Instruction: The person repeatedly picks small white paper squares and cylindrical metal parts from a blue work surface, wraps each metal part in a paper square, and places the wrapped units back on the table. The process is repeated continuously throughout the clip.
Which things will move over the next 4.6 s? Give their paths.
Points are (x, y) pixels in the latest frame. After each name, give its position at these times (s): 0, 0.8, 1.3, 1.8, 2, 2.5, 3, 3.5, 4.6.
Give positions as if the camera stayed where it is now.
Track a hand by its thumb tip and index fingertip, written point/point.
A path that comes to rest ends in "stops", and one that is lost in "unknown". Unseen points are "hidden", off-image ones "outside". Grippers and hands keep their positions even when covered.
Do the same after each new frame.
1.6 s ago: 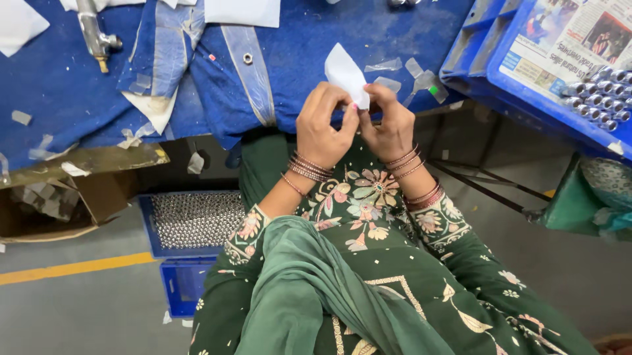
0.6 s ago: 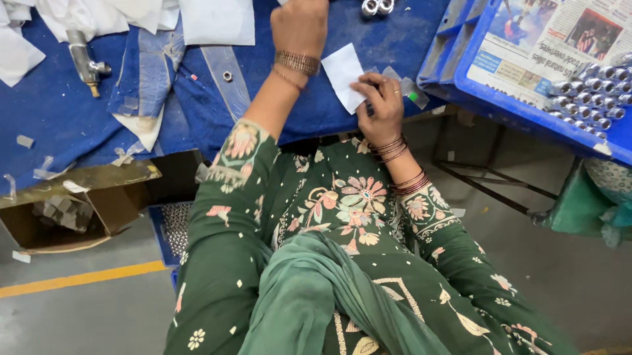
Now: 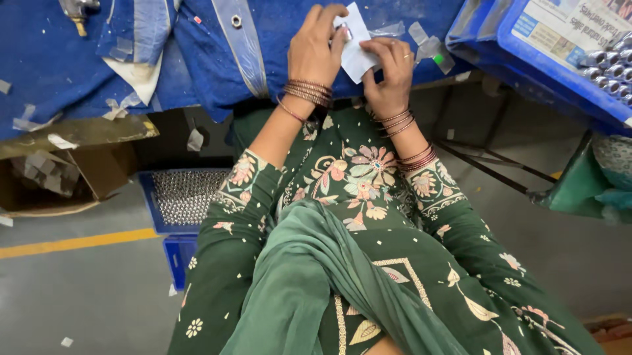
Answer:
white paper square: (355, 43) (363, 29) (376, 42) (368, 73) (359, 88) (360, 102) (361, 111) (365, 102) (363, 86)
cylindrical metal part: (344, 33) (340, 42) (360, 81) hidden hidden hidden hidden hidden hidden
left hand: (345, 33)/(343, 21) (342, 53)/(362, 46) (352, 80)/(343, 78) (355, 83)/(347, 78) (363, 92)/(355, 72) (365, 96)/(357, 81) (363, 106)/(361, 91) (355, 106)/(352, 98) (356, 106)/(360, 94)
right hand: (369, 69)/(363, 46) (380, 57)/(376, 43) (376, 75)/(367, 55) (357, 110)/(342, 90) (354, 114)/(341, 99) (375, 99)/(372, 77) (369, 100)/(357, 79) (361, 103)/(356, 78) (372, 90)/(365, 71)

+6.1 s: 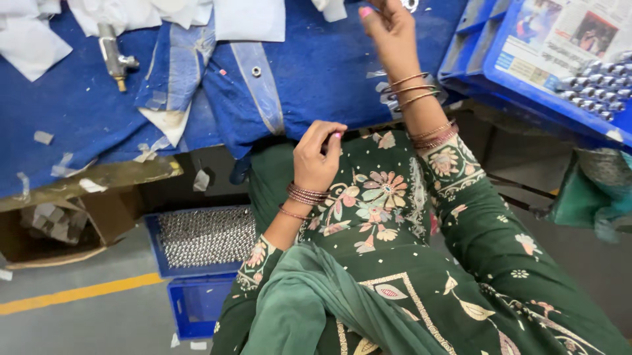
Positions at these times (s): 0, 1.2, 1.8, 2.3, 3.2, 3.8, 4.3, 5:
white paper square: hidden (360, 86) (369, 79) (364, 93) (350, 71) (356, 80) (351, 77) (362, 67)
white paper square: hidden hidden (331, 114) (343, 144) (340, 133) hidden hidden (347, 105)
left hand: (336, 133)/(341, 128) (339, 6)/outside (322, 88)/(323, 93) (353, 103)/(344, 107) (344, 96)/(342, 96) unknown
right hand: (364, 5)/outside (372, 88)/(367, 86) (382, 85)/(378, 75) (373, 94)/(359, 87) (354, 91)/(358, 93) (365, 104)/(361, 95) (359, 105)/(360, 58) (371, 89)/(367, 62)

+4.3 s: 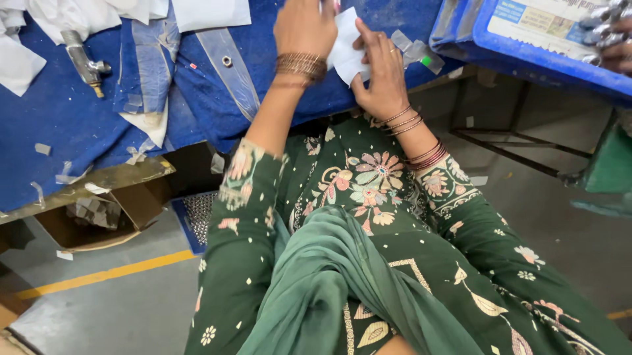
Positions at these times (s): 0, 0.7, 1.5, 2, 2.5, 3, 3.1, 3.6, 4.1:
white paper square: (347, 46) (359, 33) (369, 65) (359, 112) (349, 123) (365, 127) (366, 131) (351, 122) (358, 120)
cylindrical metal part: hidden (338, 37) (354, 98) hidden hidden hidden hidden hidden hidden
white paper square: hidden (344, 79) (344, 128) (344, 155) (347, 167) (347, 195) hidden hidden hidden
right hand: (359, 77)/(355, 24) (371, 56)/(363, 27) (365, 101)/(347, 80) (349, 151)/(328, 140) (368, 118)/(347, 101) (368, 118)/(351, 98) (365, 121)/(350, 101) (360, 119)/(348, 94) (364, 117)/(355, 99)

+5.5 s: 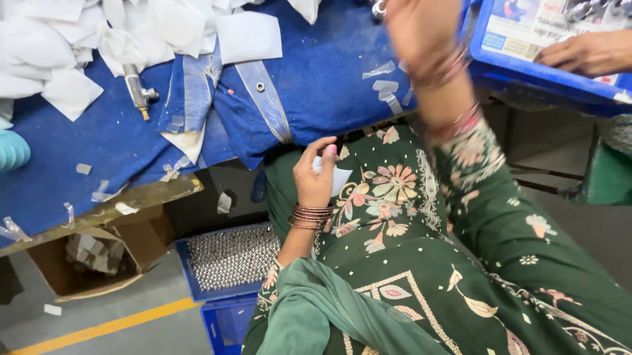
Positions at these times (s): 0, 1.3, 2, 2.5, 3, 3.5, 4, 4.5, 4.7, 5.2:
white paper square: (336, 177) (341, 116) (374, 82) (358, 92) (358, 86) (365, 81) (375, 72) (376, 73) (362, 86) (371, 92)
cylindrical metal part: hidden hidden hidden hidden (348, 86) (341, 94) (322, 101) (354, 109) (371, 119) (372, 130)
left hand: (330, 148)/(331, 140) (346, 127)/(340, 136) (366, 63)/(364, 43) unknown
right hand: outside (365, 124)/(378, 90) (387, 98)/(393, 74) (376, 103)/(372, 93) (375, 106)/(366, 98) (386, 100)/(376, 91) (399, 90)/(387, 83) (394, 84)/(393, 78) (382, 101)/(381, 91) (384, 115)/(373, 103)

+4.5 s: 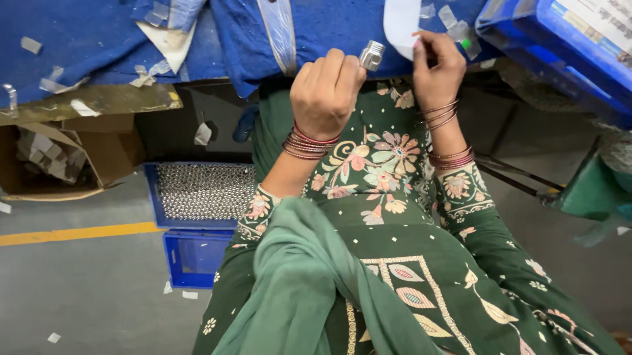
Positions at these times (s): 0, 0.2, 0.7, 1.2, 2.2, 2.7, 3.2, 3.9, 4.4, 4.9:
white paper square: (401, 24) (384, 33) (395, 40) (376, 82) (394, 105) (380, 86) (376, 86) (366, 72) hidden hidden
cylindrical metal part: (371, 55) (386, 73) (384, 86) hidden hidden hidden hidden hidden hidden hidden
left hand: (362, 60)/(351, 66) (374, 76)/(363, 80) (379, 90)/(365, 94) (383, 94)/(366, 61) (398, 141)/(408, 105) (377, 101)/(377, 89) (375, 95)/(373, 85) (347, 88)/(351, 81) (337, 89)/(341, 83) (345, 93)/(349, 86)
right hand: (417, 41)/(418, 35) (401, 57)/(403, 44) (401, 72)/(394, 54) (359, 124)/(350, 107) (383, 101)/(381, 83) (382, 103)/(383, 74) (386, 105)/(381, 79) (372, 71)/(367, 59) outside outside

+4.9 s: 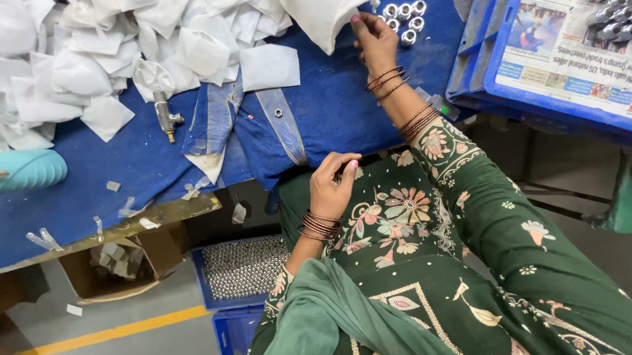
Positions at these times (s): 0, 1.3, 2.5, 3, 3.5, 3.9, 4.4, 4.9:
white paper square: hidden (409, 116) (345, 127) (397, 102) (393, 114) (384, 120) (393, 132) (405, 120)
white paper square: hidden (328, 122) (351, 153) (351, 157) (351, 161) (350, 165) (346, 176) (342, 185)
cylindrical metal part: hidden hidden hidden hidden hidden (369, 143) (365, 151) (341, 148)
left hand: (355, 162)/(357, 155) (326, 120)/(329, 116) (369, 144)/(359, 146) (373, 76)/(370, 65) (367, 48)/(363, 51) (368, 150)/(363, 143) (361, 154)/(352, 153) (342, 153)/(351, 164)
right hand: (350, 8)/(350, 5) (412, 105)/(411, 107) (372, 135)/(367, 129) (406, 103)/(399, 84) (405, 124)/(398, 106) (385, 127)/(363, 114) (395, 133)/(369, 118) (405, 131)/(399, 124)

